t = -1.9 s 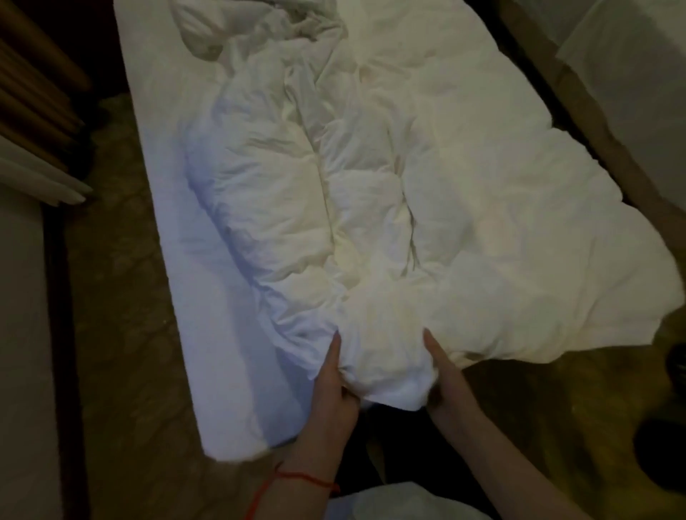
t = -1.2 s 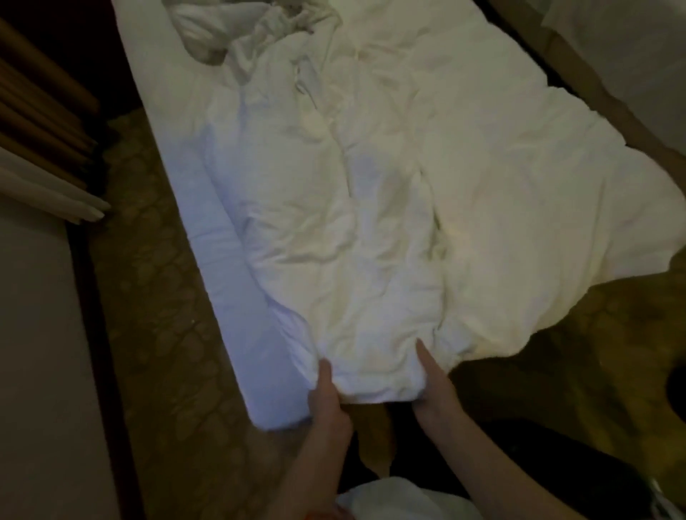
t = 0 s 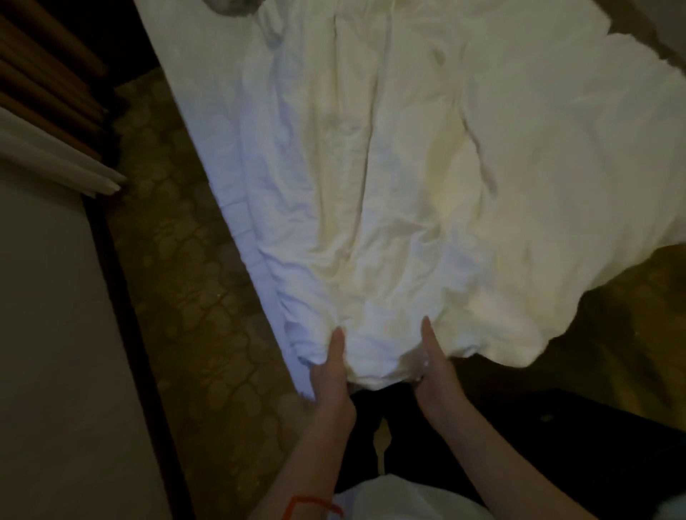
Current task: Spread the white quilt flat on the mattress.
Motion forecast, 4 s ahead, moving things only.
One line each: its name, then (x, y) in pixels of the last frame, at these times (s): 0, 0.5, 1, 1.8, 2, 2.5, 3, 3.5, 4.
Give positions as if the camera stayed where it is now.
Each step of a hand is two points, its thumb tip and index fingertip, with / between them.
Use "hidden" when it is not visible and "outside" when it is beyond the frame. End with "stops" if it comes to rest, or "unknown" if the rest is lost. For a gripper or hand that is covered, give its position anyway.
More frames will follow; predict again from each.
white quilt: (439, 139) (394, 151) (374, 183) (332, 213) (313, 210) (251, 226) (304, 222) (307, 196) (285, 156)
left hand: (345, 321)/(338, 335) (285, 274)/(304, 274) (287, 369)/(282, 378) (222, 404)/(232, 394) (175, 381)/(217, 392) unknown
right hand: (418, 317)/(410, 332) (379, 314)/(391, 309) (297, 350)/(294, 359) (244, 384)/(256, 383) (243, 384)/(260, 373) (205, 390)/(201, 394) (256, 405)/(286, 393) (220, 418)/(262, 403) (235, 359)/(243, 344)

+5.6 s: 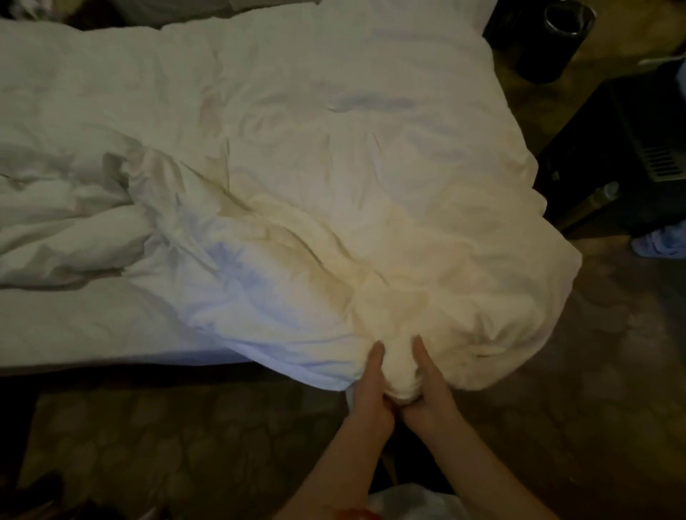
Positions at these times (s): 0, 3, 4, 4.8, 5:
white quilt: (295, 182) (92, 213) outside outside outside
left hand: (389, 342)/(384, 344) (71, 352)/(110, 347) outside/(24, 376) outside outside
right hand: (407, 337)/(403, 339) (131, 395)/(183, 377) outside/(30, 376) outside outside

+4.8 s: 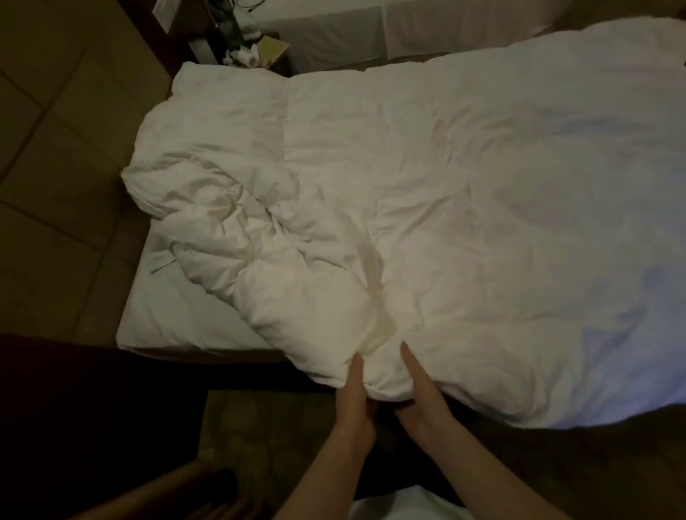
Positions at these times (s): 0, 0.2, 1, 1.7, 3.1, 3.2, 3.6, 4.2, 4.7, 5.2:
white quilt: (413, 214) (406, 211) (332, 215) (313, 223) (227, 232) (222, 229) (232, 243) (145, 248) (101, 259) (25, 259)
left hand: (361, 350)/(361, 349) (355, 334)/(357, 331) (278, 321)/(297, 320) (246, 352)/(245, 357) (140, 322)/(166, 322) (127, 320)/(137, 318) (140, 375)/(142, 376) (28, 292)/(59, 292) (16, 354)/(84, 347) outside
right hand: (403, 344)/(394, 348) (394, 336)/(389, 332) (326, 335)/(337, 330) (258, 347)/(260, 349) (219, 324)/(249, 313) (223, 324)/(253, 315) (154, 363)/(161, 370) (133, 309)/(144, 304) (45, 323)/(64, 330) outside

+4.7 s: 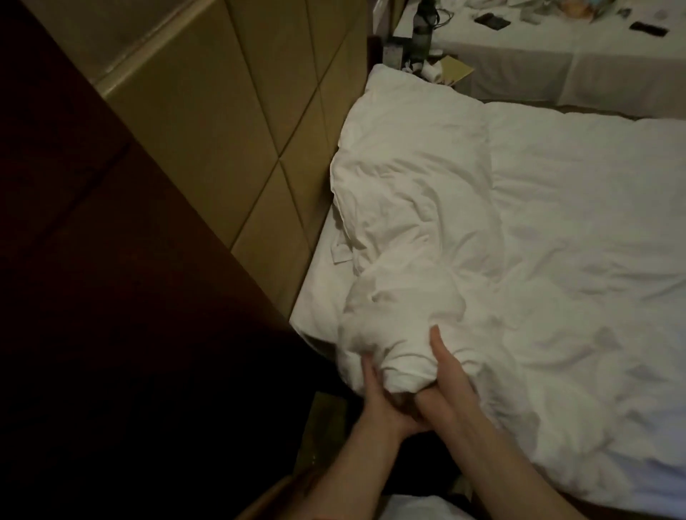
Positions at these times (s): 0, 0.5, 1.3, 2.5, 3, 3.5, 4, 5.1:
white quilt: (525, 273) (497, 260) (443, 238) (389, 180) (386, 181) (360, 174) (386, 180) (397, 199)
left hand: (368, 343)/(425, 354) (327, 264)/(313, 265) (280, 295)/(284, 290) (287, 215)/(306, 248) (286, 228)/(285, 236) (302, 224)/(300, 236) (308, 217)/(309, 223) (337, 252)/(330, 248)
right hand: (435, 324)/(409, 330) (384, 275)/(356, 281) (331, 310)/(341, 353) (291, 220)/(296, 238) (289, 232)/(294, 244) (309, 178)/(320, 196) (306, 201)/(312, 205) (368, 189)/(375, 178)

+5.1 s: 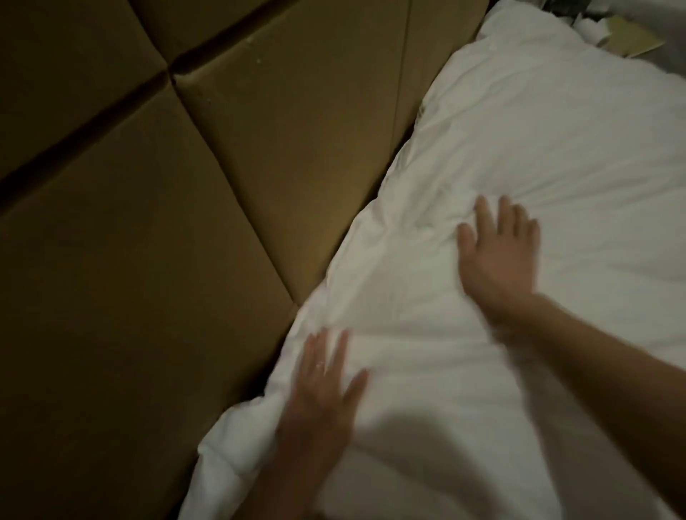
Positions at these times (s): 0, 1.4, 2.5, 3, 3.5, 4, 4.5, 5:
white quilt: (547, 279) (443, 402) outside outside outside hidden hidden hidden
left hand: (359, 372)/(345, 341) (236, 509)/(245, 471) outside outside outside unknown
right hand: (465, 228)/(483, 204) (279, 402)/(281, 379) outside unknown

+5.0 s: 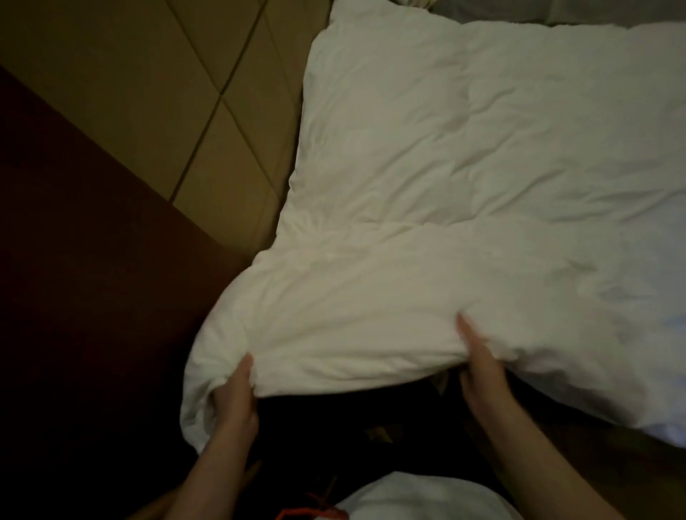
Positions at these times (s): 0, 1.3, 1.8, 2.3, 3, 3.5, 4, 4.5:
white quilt: (498, 204) (593, 241) (644, 237) outside outside outside outside outside
left hand: (255, 358)/(250, 357) (462, 393)/(472, 389) (499, 370)/(469, 361) outside outside outside outside outside
right hand: (457, 318)/(453, 320) (558, 396)/(533, 390) outside outside outside outside outside outside

